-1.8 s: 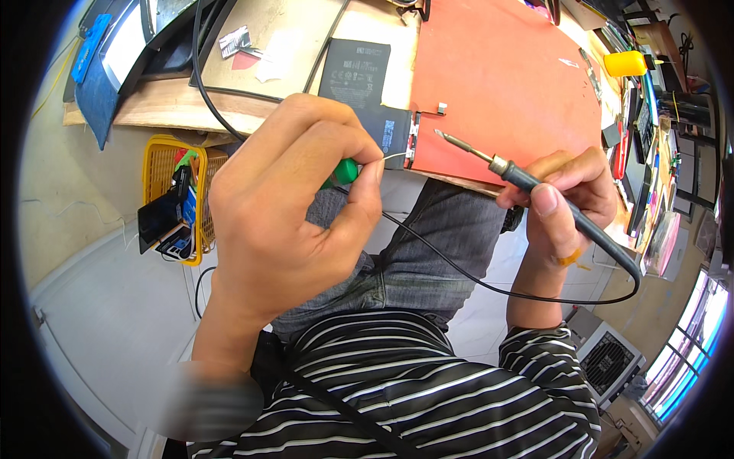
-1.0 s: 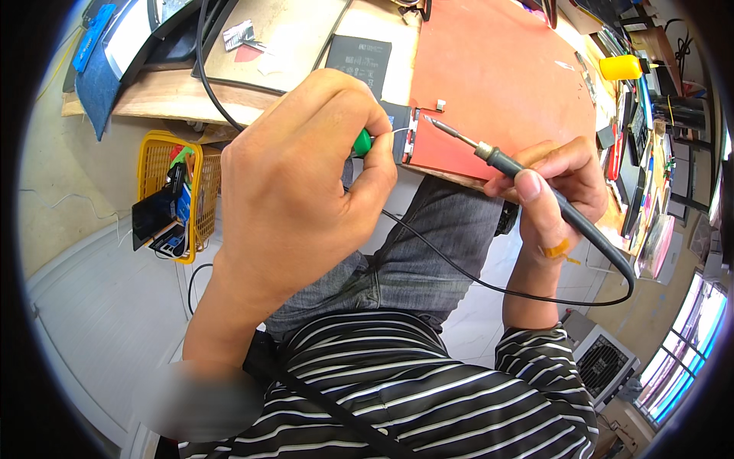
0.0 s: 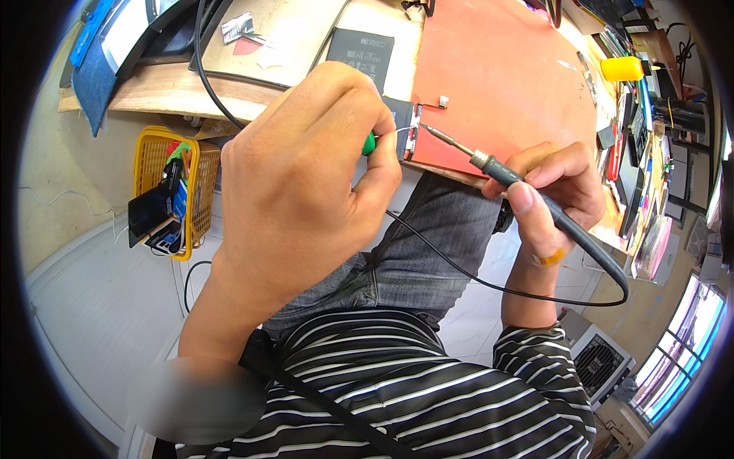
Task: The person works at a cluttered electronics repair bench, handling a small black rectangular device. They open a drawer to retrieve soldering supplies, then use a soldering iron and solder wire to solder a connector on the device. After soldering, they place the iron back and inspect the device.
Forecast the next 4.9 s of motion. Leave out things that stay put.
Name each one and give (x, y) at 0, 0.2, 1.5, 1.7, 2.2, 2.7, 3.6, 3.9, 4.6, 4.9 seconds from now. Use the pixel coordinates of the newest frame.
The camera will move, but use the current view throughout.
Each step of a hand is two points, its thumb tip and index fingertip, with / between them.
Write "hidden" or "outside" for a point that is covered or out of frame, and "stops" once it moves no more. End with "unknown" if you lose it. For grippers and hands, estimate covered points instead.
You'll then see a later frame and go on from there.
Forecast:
right hand: (505, 185)/(536, 177) (503, 185)/(532, 179) (513, 178)/(531, 176) (508, 178)/(529, 175) (495, 180)/(523, 175) (499, 178)/(525, 175) stops

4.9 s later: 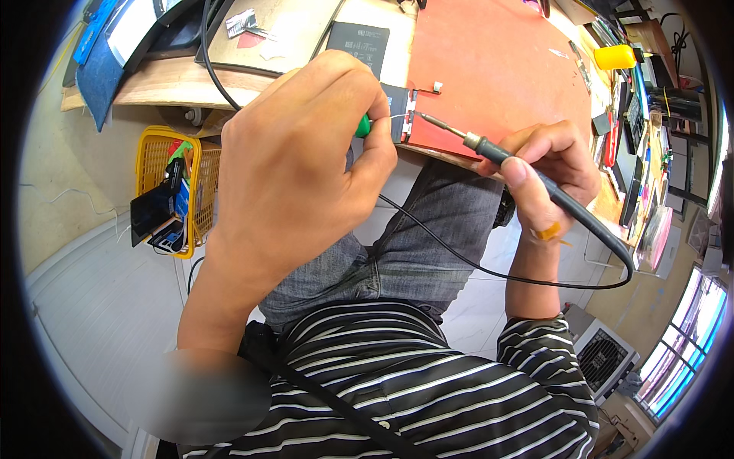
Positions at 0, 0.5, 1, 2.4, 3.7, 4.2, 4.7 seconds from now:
soldering iron with dark handle: (510, 163) (521, 162) (524, 157) (519, 208) (537, 145) (514, 151) (511, 152)
green spool of solder wire: (362, 126) (337, 128) (357, 94) (429, 251) (362, 101) (351, 102) (352, 102)
left hand: (358, 124)/(361, 113) (337, 121)/(341, 112) (361, 94)/(359, 85) (469, 248)/(465, 244) (375, 99)/(361, 93) (367, 99)/(354, 99) (368, 99)/(354, 99)
right hand: (499, 158)/(522, 152) (513, 158)/(535, 155) (516, 154)/(532, 147) (479, 243)/(489, 217) (534, 134)/(538, 127) (502, 146)/(518, 139) (499, 145)/(513, 139)

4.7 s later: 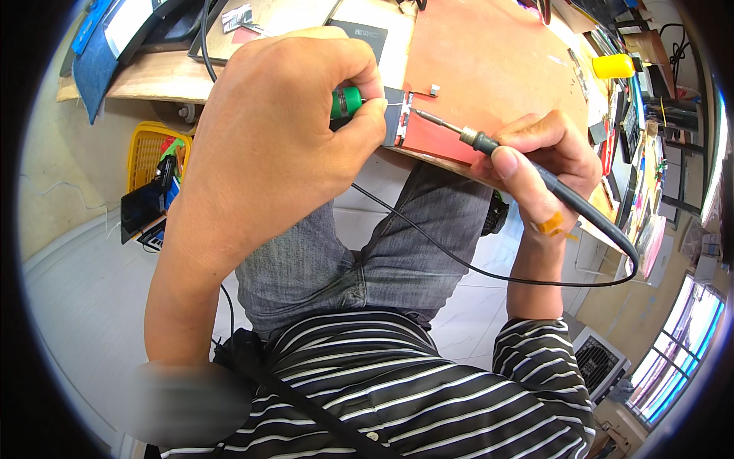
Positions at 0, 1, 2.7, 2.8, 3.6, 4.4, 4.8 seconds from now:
green spool of solder wire: (345, 102) (358, 102) (363, 107) (364, 105) (349, 107) (323, 118) (347, 179)
left hand: (362, 99)/(348, 99) (366, 101)/(354, 96) (368, 103)/(353, 99) (369, 102)/(354, 99) (361, 103)/(350, 100) (342, 115)/(333, 113) (347, 171)/(347, 165)
right hand: (494, 151)/(509, 145) (500, 144)/(511, 141) (504, 143)/(511, 144) (503, 142)/(510, 142) stops

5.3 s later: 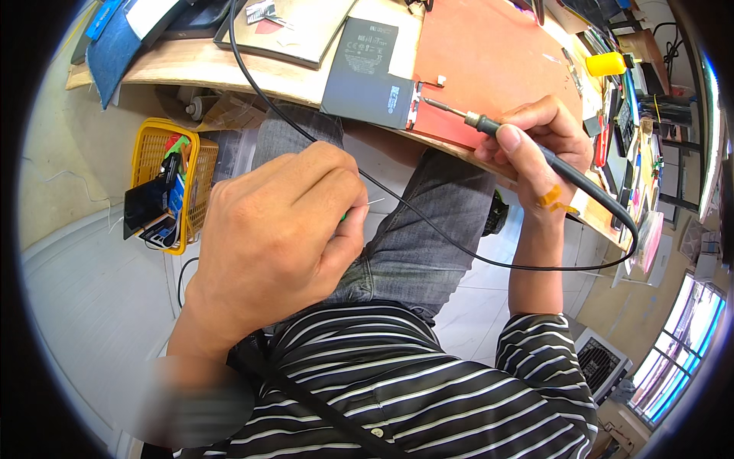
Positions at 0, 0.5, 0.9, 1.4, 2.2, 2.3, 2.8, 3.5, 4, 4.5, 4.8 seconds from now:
soldering iron with dark handle: (509, 137) (510, 137) (513, 136) (510, 136) (517, 141) (521, 149) (515, 162) (516, 157) (514, 156) (521, 153) (529, 147)
right hand: (503, 123)/(507, 127) (505, 123)/(509, 126) (509, 123)/(511, 126) (506, 122)/(510, 126) (509, 133)/(520, 132) (512, 139)/(526, 142) (500, 155)/(516, 150) (502, 150)/(518, 146) (502, 151)/(520, 144) (511, 146)/(528, 144) (526, 136)/(536, 139)

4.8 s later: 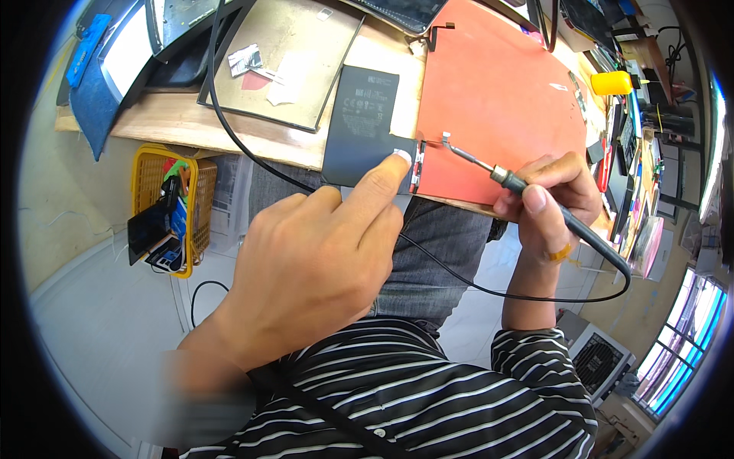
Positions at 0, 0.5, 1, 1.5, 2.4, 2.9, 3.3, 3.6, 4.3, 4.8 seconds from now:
soldering iron with dark handle: (531, 194) (547, 172) (547, 165) (549, 168) (559, 160) (480, 209) (558, 192) (530, 188) (519, 195) (516, 194)
green spool of solder wire: hidden hidden hidden (362, 231) (323, 233) (378, 267) (358, 207) (374, 191) (382, 189) hidden
left hand: (363, 236)/(364, 230) (366, 230)/(364, 229) (366, 226)/(355, 220) (366, 224)/(359, 226) (362, 222)/(354, 217) (403, 260)/(404, 261) (366, 198)/(369, 197) (375, 182)/(376, 182) (380, 182)/(374, 182) (383, 169)/(375, 170)
right hand: (528, 185)/(538, 184) (552, 159)/(550, 163) (552, 151)/(547, 158) (555, 158)/(550, 160) (536, 175)/(530, 157) (433, 240)/(447, 230) (555, 195)/(557, 150) (526, 186)/(529, 166) (513, 190)/(519, 178) (508, 189)/(519, 180)

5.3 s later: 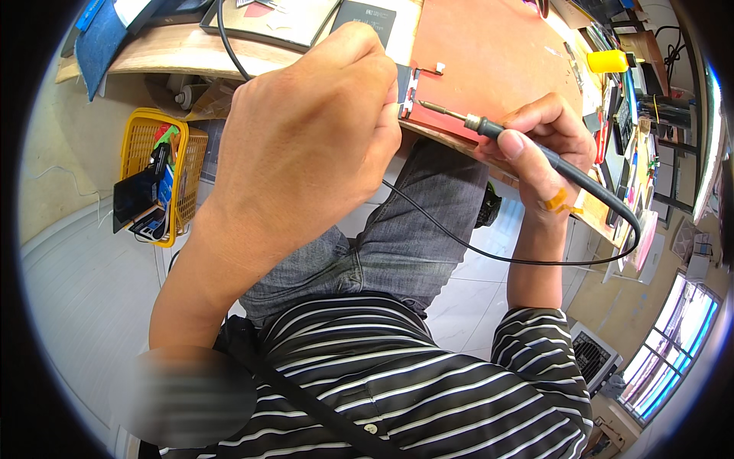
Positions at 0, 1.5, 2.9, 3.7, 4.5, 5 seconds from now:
left hand: (375, 102)/(366, 99) (378, 104)/(369, 98) (382, 104)/(371, 99) (351, 119)/(349, 116) (337, 118)/(341, 114) (338, 121)/(343, 117)
right hand: (501, 130)/(511, 125) (502, 126)/(508, 125) (503, 127)/(508, 122) (504, 131)/(510, 126) (503, 145)/(520, 136) (501, 141)/(516, 133)

